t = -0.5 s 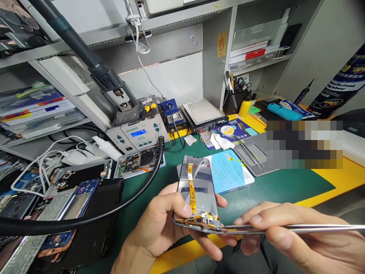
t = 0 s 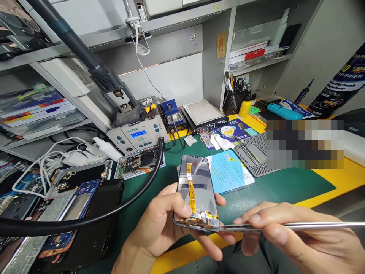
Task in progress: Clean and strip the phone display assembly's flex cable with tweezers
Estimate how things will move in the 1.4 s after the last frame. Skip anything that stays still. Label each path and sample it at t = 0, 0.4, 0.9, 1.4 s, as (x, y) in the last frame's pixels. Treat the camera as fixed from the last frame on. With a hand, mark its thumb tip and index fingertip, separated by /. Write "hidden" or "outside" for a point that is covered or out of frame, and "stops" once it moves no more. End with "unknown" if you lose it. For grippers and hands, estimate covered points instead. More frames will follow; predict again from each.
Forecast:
phone display assembly with orange flex cable: (196, 193) (192, 184) (172, 120) hidden
metal tweezers: (286, 226) (300, 190) (319, 142) hidden
left hand: (191, 213)/(218, 197) (197, 210)/(212, 186) (182, 146)/(195, 125) unknown

